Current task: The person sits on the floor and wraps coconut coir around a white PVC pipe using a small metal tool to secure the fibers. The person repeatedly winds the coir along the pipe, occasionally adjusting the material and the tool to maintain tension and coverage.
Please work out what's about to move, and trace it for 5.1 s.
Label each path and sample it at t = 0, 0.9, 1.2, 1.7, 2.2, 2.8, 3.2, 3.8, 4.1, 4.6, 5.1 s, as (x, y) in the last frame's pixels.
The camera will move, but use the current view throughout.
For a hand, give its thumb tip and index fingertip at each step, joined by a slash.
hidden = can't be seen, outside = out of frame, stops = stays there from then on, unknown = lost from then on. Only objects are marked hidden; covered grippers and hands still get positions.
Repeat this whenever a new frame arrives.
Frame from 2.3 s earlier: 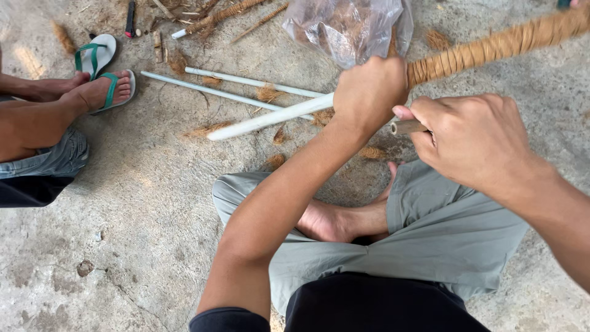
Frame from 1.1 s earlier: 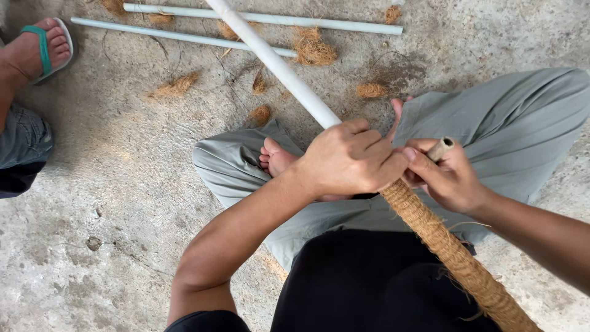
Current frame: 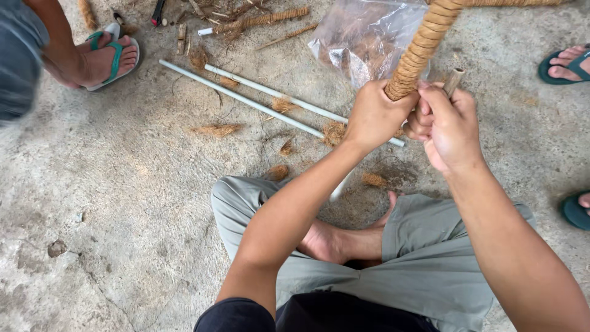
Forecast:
coir-wrapped white PVC pipe: (415, 58) (359, 60) (350, 65) (398, 58) (350, 135) (438, 260) (428, 258) (387, 159) (418, 87) (395, 74) (370, 79)
small tube spool of black thread: (452, 85) (419, 84) (448, 84) (432, 162) (436, 171) (461, 206) (435, 217) (383, 128) (405, 111) (426, 118) (411, 119)
left hand: (413, 95)/(409, 102) (381, 99)/(372, 117) (375, 94)/(362, 117) (396, 87)/(386, 100) (409, 154)/(406, 158) (403, 212)/(397, 206) (413, 193)/(396, 195) (366, 122)/(363, 115) (382, 105)/(376, 107) (396, 112)/(388, 129) (386, 117)/(383, 132)
right hand: (426, 88)/(434, 113) (398, 77)/(400, 107) (427, 74)/(423, 105) (411, 144)/(429, 163) (440, 164)/(431, 162) (433, 210)/(460, 222) (410, 210)/(409, 226) (370, 127)/(362, 136) (390, 106)/(392, 125) (407, 110)/(410, 136) (393, 112)/(398, 136)

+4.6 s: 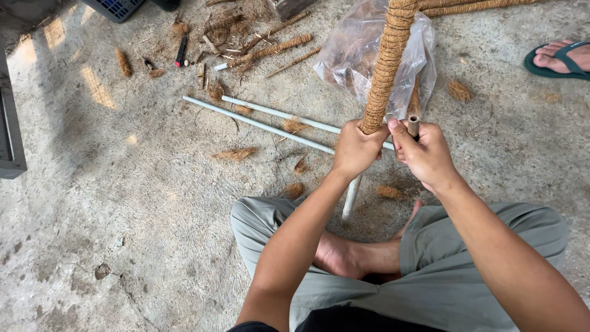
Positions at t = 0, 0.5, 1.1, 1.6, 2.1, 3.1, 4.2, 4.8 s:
coir-wrapped white PVC pipe: (381, 92) (360, 99) (348, 104) (374, 81) (344, 152) (436, 248) (424, 99) (380, 97)
small tube spool of black thread: (413, 129) (400, 132) (439, 111) (419, 171) (425, 176) (444, 213) (431, 125) (418, 138)
left hand: (386, 126)/(381, 143) (378, 132)/(377, 146) (375, 132)/(373, 145) (375, 106)/(370, 116) (403, 166)/(394, 169) (423, 196)/(409, 195) (397, 122)/(389, 125) (394, 137)/(393, 149)
right hand: (394, 124)/(401, 148) (382, 127)/(390, 149) (416, 105)/(417, 131) (398, 161)/(416, 174) (431, 170)/(423, 169) (421, 211)/(424, 224) (412, 123)/(417, 147) (400, 137)/(407, 155)

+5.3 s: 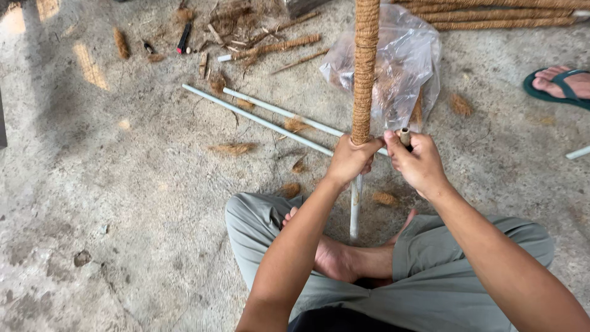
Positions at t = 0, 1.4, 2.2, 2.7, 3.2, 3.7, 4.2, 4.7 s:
coir-wrapped white PVC pipe: (362, 103) (388, 78) (431, 266) (423, 277) (379, 223) (387, 176) (390, 109) (375, 110)
small tube spool of black thread: (405, 139) (421, 178) (441, 206) (430, 240) (372, 180) (393, 173) (421, 164) (413, 161)
left hand: (380, 141)/(376, 153) (374, 107)/(370, 111) (387, 222)/(379, 221) (407, 223)/(393, 222) (371, 163)/(364, 164) (346, 149)/(347, 143) (389, 150)/(384, 159) (386, 152)/(380, 166)
right hand: (388, 134)/(391, 154) (399, 167)/(414, 186) (434, 208)/(439, 210) (413, 245)/(416, 252) (360, 188)/(357, 188) (353, 164)/(355, 173) (403, 159)/(408, 178) (396, 157)/(401, 176)

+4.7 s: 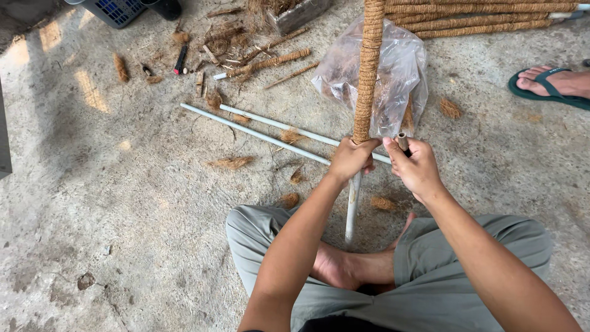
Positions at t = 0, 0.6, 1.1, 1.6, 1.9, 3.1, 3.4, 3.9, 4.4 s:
coir-wrapped white PVC pipe: (365, 101) (375, 97) (434, 113) (431, 263) (422, 269) (389, 144) (387, 114) (410, 127) (419, 124)
small tube spool of black thread: (403, 144) (445, 136) (399, 179) (433, 215) (446, 235) (398, 165) (387, 148) (404, 151) (402, 159)
left hand: (378, 140)/(373, 154) (377, 133)/(371, 150) (379, 127)/(372, 134) (389, 222)/(383, 221) (393, 229)/(385, 224) (350, 133)/(349, 131) (366, 147)/(353, 155) (381, 155)/(373, 147) (384, 150)/(369, 137)
right hand: (387, 142)/(393, 159) (429, 125)/(427, 147) (395, 176)/(391, 168) (429, 219)/(431, 214) (421, 234)/(435, 237) (354, 142)/(356, 152) (374, 145)/(379, 162) (391, 149)/(391, 164) (402, 146)/(397, 157)

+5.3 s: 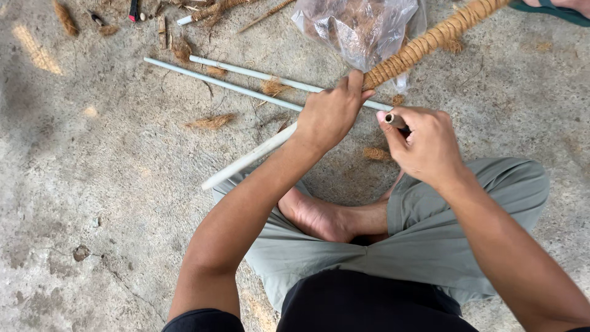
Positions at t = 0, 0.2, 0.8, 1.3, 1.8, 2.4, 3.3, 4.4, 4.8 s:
coir-wrapped white PVC pipe: (403, 60) (417, 74) (434, 197) (435, 227) (404, 99) outside outside outside outside
small tube spool of black thread: (397, 123) (386, 126) (425, 141) (416, 170) (372, 113) (411, 76) (416, 73) (400, 74) (388, 80)
left hand: (372, 91)/(351, 84) (376, 104)/(358, 97) (394, 193)/(385, 168) (421, 172)/(391, 170) (352, 63)/(345, 88) (378, 39)/(401, 59) (381, 63)/(393, 59) (380, 74)/(369, 55) (403, 81)/(392, 65)
right hand: (379, 118)/(392, 128) (383, 131)/(381, 121) (421, 153)/(414, 153) (403, 178)/(399, 186) (365, 109)/(367, 124) (398, 70)/(394, 86) (405, 69)/(397, 79) (391, 75)/(395, 73) (399, 57)/(410, 57)

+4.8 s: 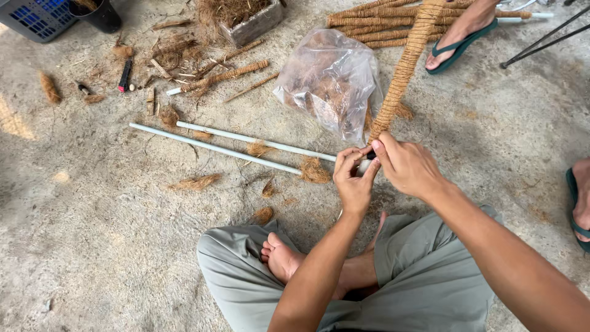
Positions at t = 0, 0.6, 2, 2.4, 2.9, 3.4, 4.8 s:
coir-wrapped white PVC pipe: (392, 101) (401, 98) (401, 116) (406, 116) (381, 112) (318, 105) (237, 240)
small tube spool of black thread: (368, 160) (362, 167) (323, 170) (313, 172) (347, 194) (336, 182) (333, 216)
left hand: (380, 161)/(369, 148) (373, 159)/(363, 159) (333, 158)/(330, 184) (324, 162)/(319, 188) (357, 188)/(353, 203) (343, 187)/(342, 185) (196, 231)/(206, 234)
right hand: (376, 143)/(383, 143) (373, 140)/(367, 146) (377, 144)/(379, 157) (382, 145)/(378, 152) (395, 158)/(388, 149) (339, 196)/(346, 173) (323, 228)/(330, 216)

